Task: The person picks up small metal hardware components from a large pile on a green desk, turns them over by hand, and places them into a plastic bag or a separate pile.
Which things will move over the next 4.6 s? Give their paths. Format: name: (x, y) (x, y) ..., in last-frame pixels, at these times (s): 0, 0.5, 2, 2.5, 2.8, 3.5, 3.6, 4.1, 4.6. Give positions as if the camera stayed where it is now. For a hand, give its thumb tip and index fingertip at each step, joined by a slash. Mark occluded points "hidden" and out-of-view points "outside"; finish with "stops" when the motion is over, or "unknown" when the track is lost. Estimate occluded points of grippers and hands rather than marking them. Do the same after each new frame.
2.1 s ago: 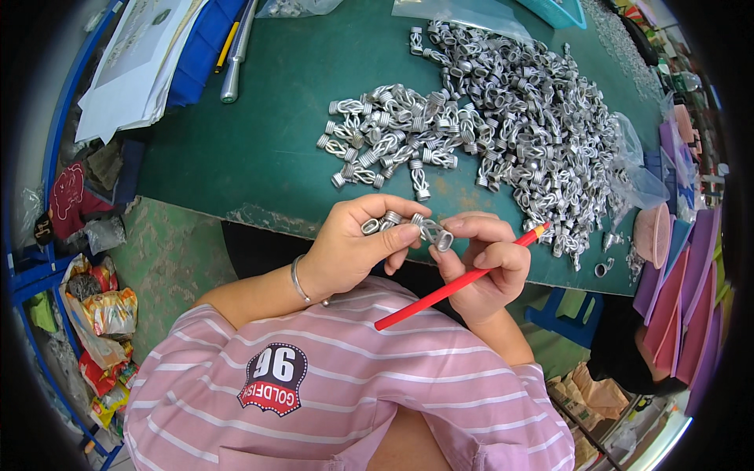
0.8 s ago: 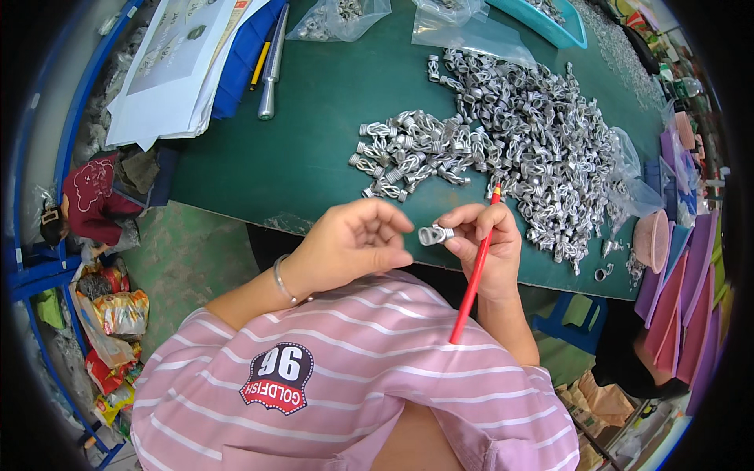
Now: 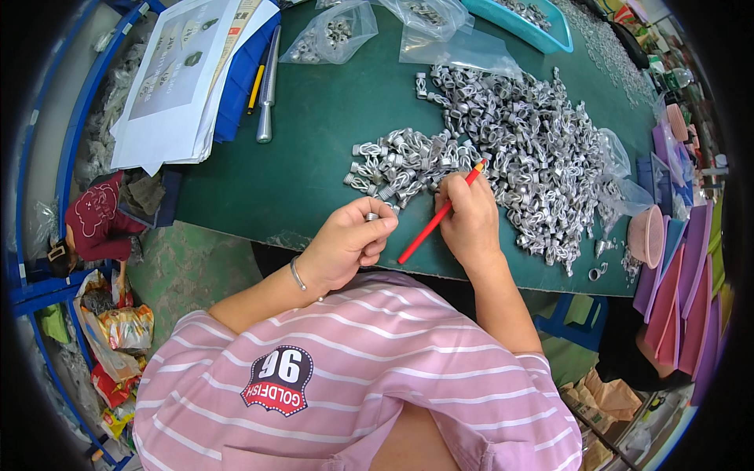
red pencil: (442, 213) (452, 251) (434, 218) (431, 248) (447, 248) (439, 235) (439, 237) (450, 261) (441, 262)
twisted silver metal part: hidden hidden (406, 212) (404, 224) (418, 217) (362, 214) (364, 203) hidden hidden
twisted silver metal part: hidden hidden hidden hidden hidden (413, 215) (414, 216) (416, 235) (414, 229)
left hand: (391, 221)/(389, 221) (403, 243)/(402, 224) (393, 225)/(389, 210) (402, 230)/(402, 218) (407, 239)/(409, 223) (375, 193)/(380, 195) (382, 201)/(380, 196) (408, 243)/(410, 224) (400, 227)/(410, 215)
right hand: (443, 199)/(449, 191) (432, 223)/(450, 212) (436, 212)/(438, 201) (420, 222)/(436, 222) (429, 223)/(454, 213) (433, 223)/(449, 222) (430, 227)/(446, 226) (430, 238)/(454, 231) (416, 245)/(456, 242)

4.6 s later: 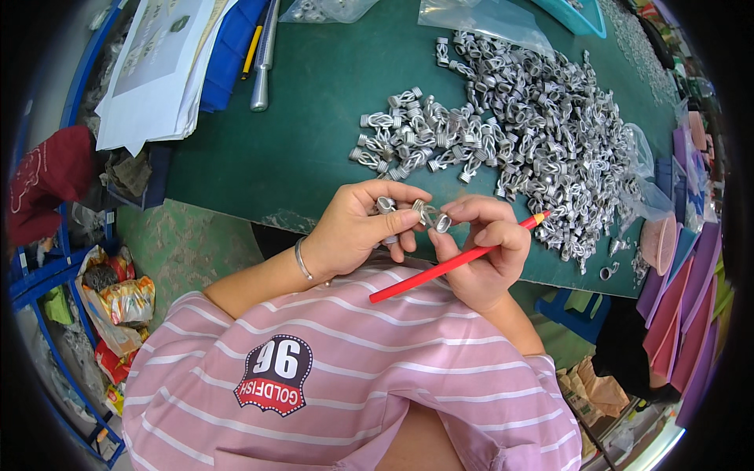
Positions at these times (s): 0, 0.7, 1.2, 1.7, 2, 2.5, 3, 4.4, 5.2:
red pencil: (458, 259) (434, 239) (450, 247) (447, 273) (422, 201) (455, 205) (465, 224) (448, 214) (479, 244)
twisted silver metal part: hidden (398, 198) (419, 220) (385, 231) (296, 269) hidden hidden hidden hidden
twisted silver metal part: hidden hidden hidden hidden hidden (431, 179) (430, 193) (358, 185) hidden
twisted silver metal part: hidden hidden hidden hidden hidden hidden hidden (432, 190) (419, 152)
left hand: (413, 213)/(425, 199) (384, 206)/(386, 182) (410, 240)/(411, 213) (385, 218)/(406, 209) (315, 266)/(324, 266) (395, 215)/(399, 211) (349, 262)/(357, 242) (389, 192)/(378, 182) (406, 129)/(427, 145)
right hand: (431, 235)/(478, 238) (420, 208)/(440, 212) (427, 227)/(461, 223) (420, 233)/(450, 238) (430, 183)/(423, 181) (461, 192)/(463, 186) (448, 202)/(471, 205) (432, 202)/(458, 199) (472, 204)/(498, 214)

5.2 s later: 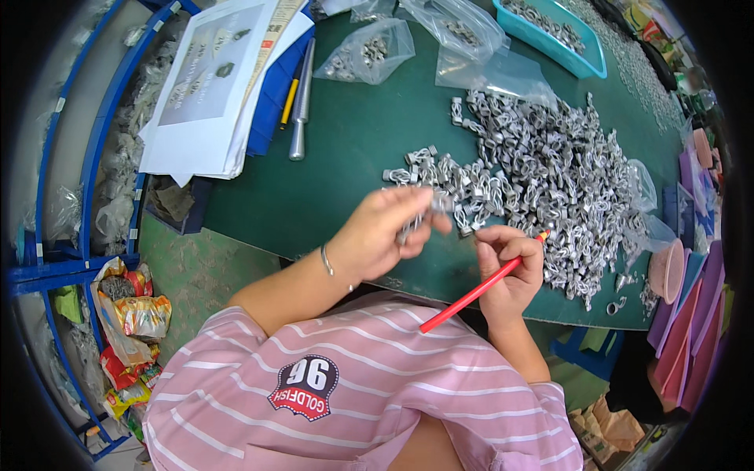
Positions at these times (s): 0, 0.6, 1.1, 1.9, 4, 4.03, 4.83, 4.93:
red pencil: (484, 284) (472, 238) (471, 238) (488, 266) (485, 288) stops
twisted silver metal part: hidden hidden hidden (427, 198) (417, 243) (418, 243) (412, 255) (412, 255)
left hand: (423, 185)/(441, 199) (425, 188)/(419, 164) (424, 226)/(422, 215) (413, 192)/(429, 181) (440, 256)/(447, 236) (440, 257)/(446, 237) (438, 269)/(442, 251) (438, 271)/(443, 251)
right hand: (478, 249)/(501, 257) (472, 218)/(482, 212) (474, 227)/(479, 223) (490, 239)/(502, 243) (471, 265)/(505, 260) stops

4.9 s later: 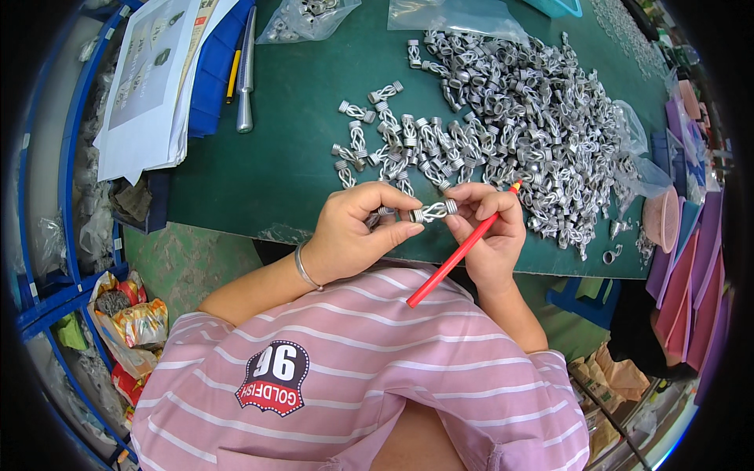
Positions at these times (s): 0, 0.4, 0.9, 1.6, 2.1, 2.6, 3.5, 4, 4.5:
red pencil: (464, 245) (466, 246) (503, 253) (483, 254) (462, 213) (484, 231) (464, 226) (487, 226) (626, 87)
twisted silver metal part: (434, 211) (435, 209) (416, 225) (420, 223) hidden hidden hidden hidden hidden
twisted silver metal part: hidden hidden hidden hidden hidden (431, 220) (365, 213) hidden hidden
twisted silver metal part: (404, 184) (404, 184) (404, 184) (404, 184) (404, 184) (404, 184) (404, 184) (417, 201) outside
left hand: (411, 230)/(413, 207) (411, 227)/(412, 209) (401, 234)/(400, 224) (406, 226)/(417, 215) (401, 217)/(404, 203) (424, 234)/(426, 214) (372, 172)/(392, 174) (402, 202)/(402, 185) (390, 198)/(392, 188)
right hand: (450, 220)/(480, 213) (454, 215)/(485, 199) (461, 226)/(461, 233) (442, 229)/(466, 223) (451, 187)/(459, 181) (438, 225)/(461, 209) (434, 196)/(450, 192) (440, 202)/(459, 198) (590, 28)/(592, 26)

